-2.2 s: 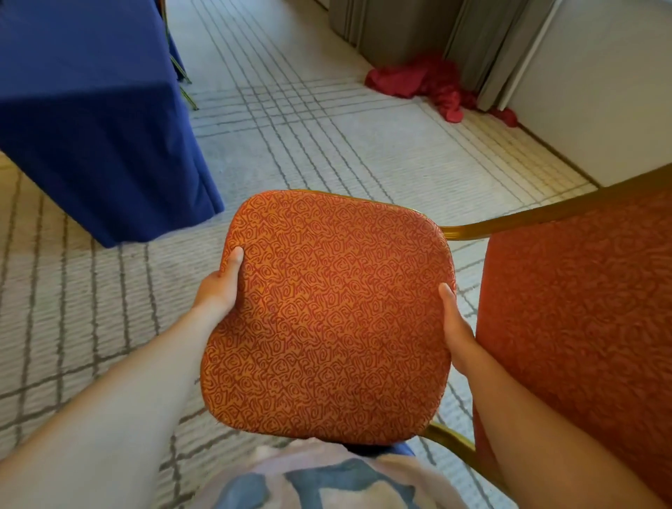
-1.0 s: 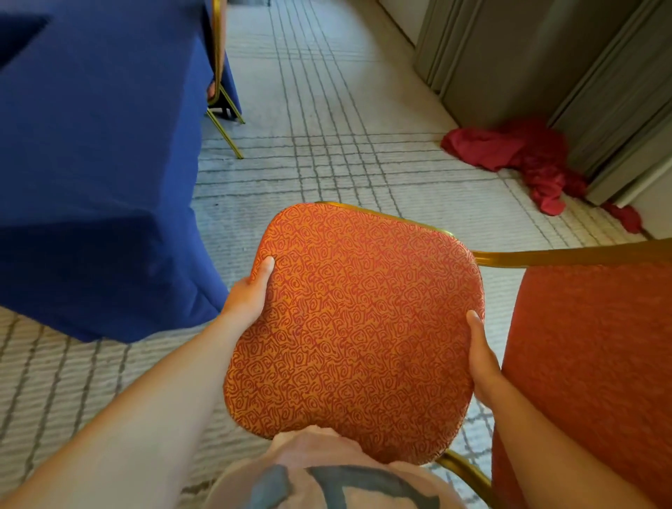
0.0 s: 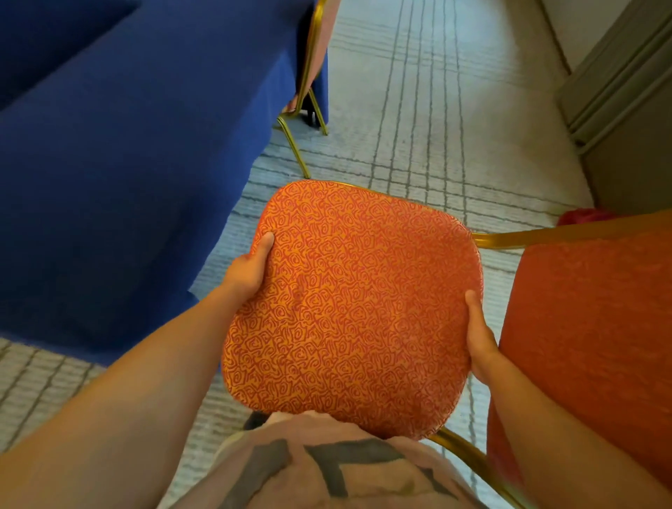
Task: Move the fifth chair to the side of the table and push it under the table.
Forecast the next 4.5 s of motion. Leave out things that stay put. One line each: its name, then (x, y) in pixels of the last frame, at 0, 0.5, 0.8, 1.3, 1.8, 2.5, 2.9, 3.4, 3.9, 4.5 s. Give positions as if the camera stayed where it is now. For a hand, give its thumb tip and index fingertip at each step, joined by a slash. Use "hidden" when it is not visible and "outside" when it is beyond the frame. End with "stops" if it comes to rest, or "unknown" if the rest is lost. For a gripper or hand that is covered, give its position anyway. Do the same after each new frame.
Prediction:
orange banquet chair with gold frame: (404, 317) (383, 208) (382, 148) (387, 116) (374, 137) (362, 175) stops
left hand: (269, 233)/(264, 261) (277, 127)/(272, 160) (283, 64)/(281, 104) (310, 41)/(305, 79) (308, 79)/(304, 102) (303, 130)/(298, 151) (302, 136)/(295, 157) (302, 140)/(293, 152) (326, 137)/(320, 143) (344, 98)/(344, 98)
right hand: (465, 288)/(446, 306) (425, 167)/(414, 193) (421, 105)/(411, 132) (418, 78)/(411, 102) (402, 108)/(399, 125) (384, 148)/(381, 161) (381, 154)/(377, 166) (376, 162)/(384, 169) (372, 142)/(379, 146) (382, 108)/(386, 111)

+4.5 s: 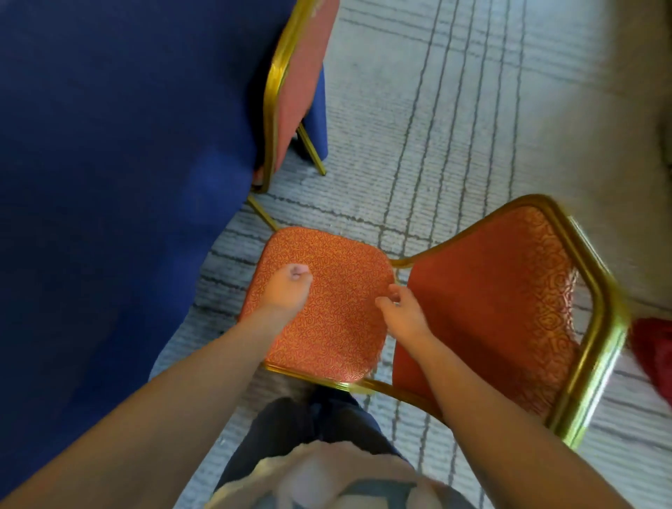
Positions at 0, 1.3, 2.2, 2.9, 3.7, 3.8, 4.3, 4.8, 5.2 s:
orange banquet chair with gold frame: (359, 313) (359, 313) (359, 313) (359, 313) (360, 305) (361, 306) (354, 304) (295, 293) (237, 263)
left hand: (309, 278)/(310, 272) (430, 296)/(428, 291) (417, 315)/(428, 322) (432, 351)/(446, 357) (436, 369)/(435, 403) (436, 368)/(440, 402) (415, 375)/(419, 411) (325, 360)/(338, 387) (219, 312)/(228, 347)
right hand: (377, 299)/(387, 287) (511, 284)/(503, 249) (472, 266)/(460, 245) (449, 265)/(440, 258) (443, 258)/(449, 249) (442, 257)/(449, 249) (429, 253)/(444, 256) (354, 236)/(371, 241) (275, 200)/(295, 206)

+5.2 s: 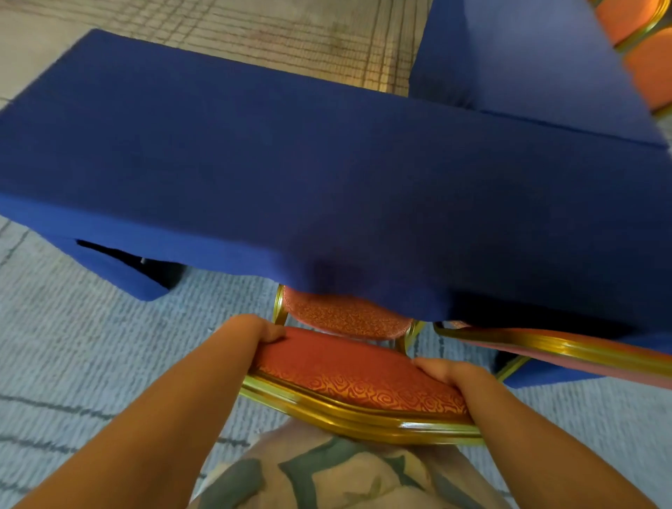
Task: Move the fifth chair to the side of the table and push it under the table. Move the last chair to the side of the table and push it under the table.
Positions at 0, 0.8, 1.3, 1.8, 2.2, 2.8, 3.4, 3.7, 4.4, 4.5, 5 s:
orange banquet chair with gold frame: (344, 327) (366, 310) (370, 318) (370, 318) (370, 318) (370, 318) hidden hidden hidden hidden hidden
left hand: (289, 330)/(261, 341) (313, 279)/(288, 278) (308, 276)/(291, 277) (304, 284)/(301, 275) (202, 370)/(189, 342) outside outside outside outside outside outside
right hand: (410, 359)/(411, 380) (421, 305)/(423, 322) (404, 299)/(412, 310) (373, 267)/(377, 276) (270, 325)/(265, 307) outside/(23, 425) outside outside outside outside outside

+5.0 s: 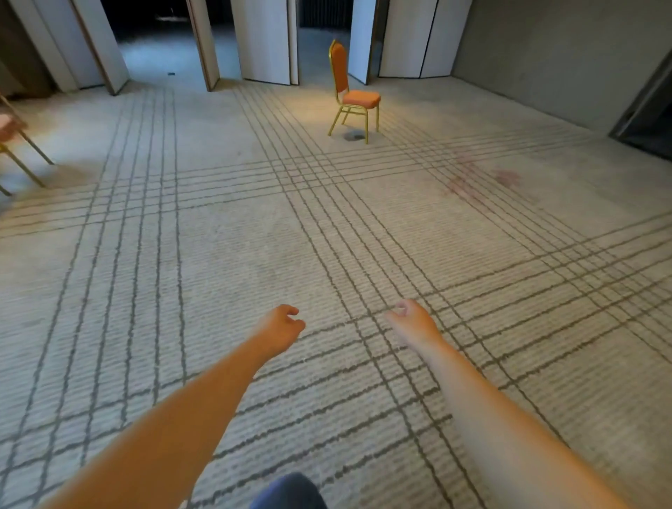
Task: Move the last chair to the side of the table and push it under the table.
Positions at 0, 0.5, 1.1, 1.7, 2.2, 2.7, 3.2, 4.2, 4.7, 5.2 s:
left hand: (302, 318)/(295, 310) (336, 198)/(329, 199) (355, 141)/(353, 143) (364, 107)/(362, 110) (372, 86)/(370, 89) (381, 73)/(379, 76) (374, 62)/(371, 65) (359, 57)/(358, 60) (352, 70)/(350, 74) (347, 86)/(345, 89)
right hand: (383, 310)/(393, 302) (394, 198)/(401, 199) (397, 147)/(403, 150) (398, 109)/(402, 112) (396, 88)/(400, 92) (401, 71)/(403, 74) (391, 63)/(393, 67) (374, 61)/(376, 65) (367, 70)/(369, 74) (363, 85)/(365, 88)

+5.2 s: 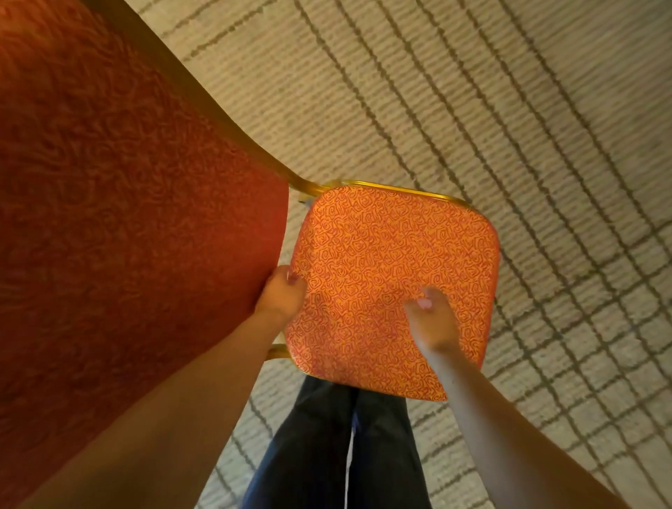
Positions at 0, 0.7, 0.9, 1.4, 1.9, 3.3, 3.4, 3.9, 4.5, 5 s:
orange banquet chair with gold frame: (341, 285) (341, 285) (341, 285) (341, 285) (350, 275) (395, 307) (410, 312) (490, 388) outside outside
left hand: (302, 279)/(292, 271) (298, 235)/(303, 256) (298, 233)/(305, 259) (300, 232)/(299, 255) (309, 231)/(304, 261) (360, 231)/(324, 259) (381, 222)/(336, 254) (542, 273)/(442, 295) outside/(563, 387) outside
right hand: (406, 299)/(417, 289) (415, 282)/(425, 264) (417, 281)/(426, 263) (458, 283)/(487, 278) (467, 281)/(473, 290) (605, 367)/(585, 380) (650, 387)/(611, 391) outside outside outside

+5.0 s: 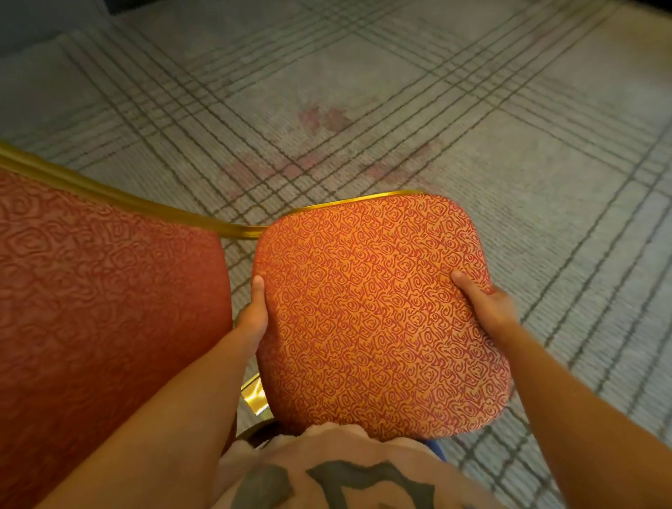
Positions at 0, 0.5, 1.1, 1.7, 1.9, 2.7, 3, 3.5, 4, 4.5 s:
orange banquet chair with gold frame: (326, 320) (458, 278) (559, 244) (659, 192) outside outside outside outside outside outside
left hand: (257, 274)/(274, 300) (427, 210)/(412, 245) (567, 170)/(538, 200) outside/(639, 155) outside/(670, 154) outside outside outside outside outside
right hand: (454, 271)/(461, 288) (618, 288)/(613, 309) outside outside outside outside outside outside outside outside

